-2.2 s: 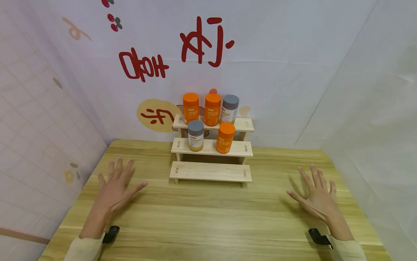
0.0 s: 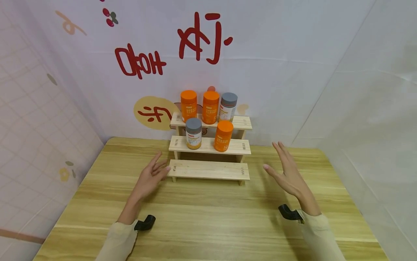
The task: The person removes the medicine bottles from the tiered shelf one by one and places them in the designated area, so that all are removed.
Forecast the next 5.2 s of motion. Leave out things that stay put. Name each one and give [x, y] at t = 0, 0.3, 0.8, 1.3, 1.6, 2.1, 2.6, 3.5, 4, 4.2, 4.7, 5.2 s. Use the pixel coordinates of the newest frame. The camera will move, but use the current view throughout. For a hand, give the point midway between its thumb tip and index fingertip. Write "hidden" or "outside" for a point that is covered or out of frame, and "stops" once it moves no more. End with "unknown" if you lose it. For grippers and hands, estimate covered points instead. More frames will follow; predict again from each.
white medicine bottle with gray cap: [227, 107] [227, 107] [227, 107] [227, 107] [227, 107] [227, 107] [227, 107] [227, 107] [228, 107] [228, 107] [229, 108] [238, 110]
left hand: [163, 159] [165, 160] [169, 164] stops

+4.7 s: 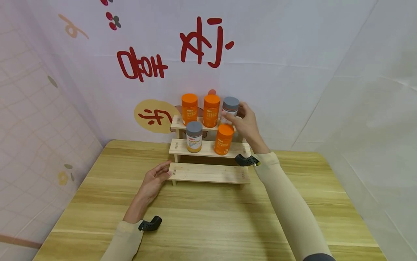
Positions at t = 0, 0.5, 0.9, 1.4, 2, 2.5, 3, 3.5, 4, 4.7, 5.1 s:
white medicine bottle with gray cap: [229, 111] [239, 113] [248, 115] [260, 121] [269, 131] [269, 140] [269, 149] [267, 154] stops
right hand: [227, 108] [237, 108] [247, 109] [262, 115] [272, 126] [272, 136] [272, 144] [272, 151] [273, 153] [277, 148] [279, 144]

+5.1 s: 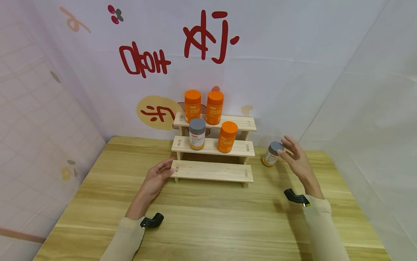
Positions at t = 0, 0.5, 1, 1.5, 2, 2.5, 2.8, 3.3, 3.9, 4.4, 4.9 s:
right hand: [283, 143] [279, 138] [269, 133] [259, 126] [252, 119] [243, 113] [237, 112] [228, 107] [218, 103] [212, 103] [213, 103]

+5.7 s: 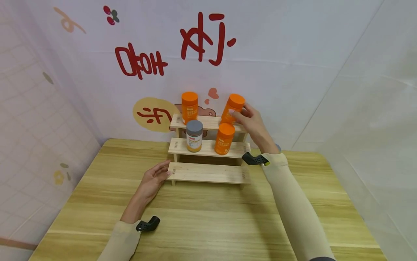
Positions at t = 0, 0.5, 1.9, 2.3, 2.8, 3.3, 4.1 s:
orange medicine bottle: [233, 109] [243, 113] [276, 128] [285, 132] [295, 140] [295, 146] [290, 156]
right hand: [232, 105] [243, 108] [277, 123] [287, 128] [297, 136] [298, 143] [291, 153]

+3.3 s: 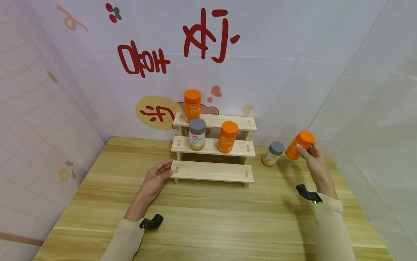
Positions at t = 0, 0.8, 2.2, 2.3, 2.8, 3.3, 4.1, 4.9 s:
orange medicine bottle: [300, 145] [294, 155] [293, 159] stops
right hand: [302, 142] [295, 151] [303, 149] [304, 148] [305, 143] [296, 138] [276, 131] [255, 121]

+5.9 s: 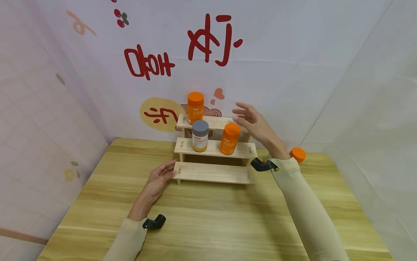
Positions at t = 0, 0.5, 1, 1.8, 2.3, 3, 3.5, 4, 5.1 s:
orange medicine bottle: [195, 108] [195, 108] [195, 108] [196, 109] [196, 109] [198, 103] [204, 101] [211, 102] [238, 112]
right hand: [235, 110] [224, 104] [210, 100] [193, 105] [192, 106] [194, 99] [200, 97] [206, 97] [235, 109]

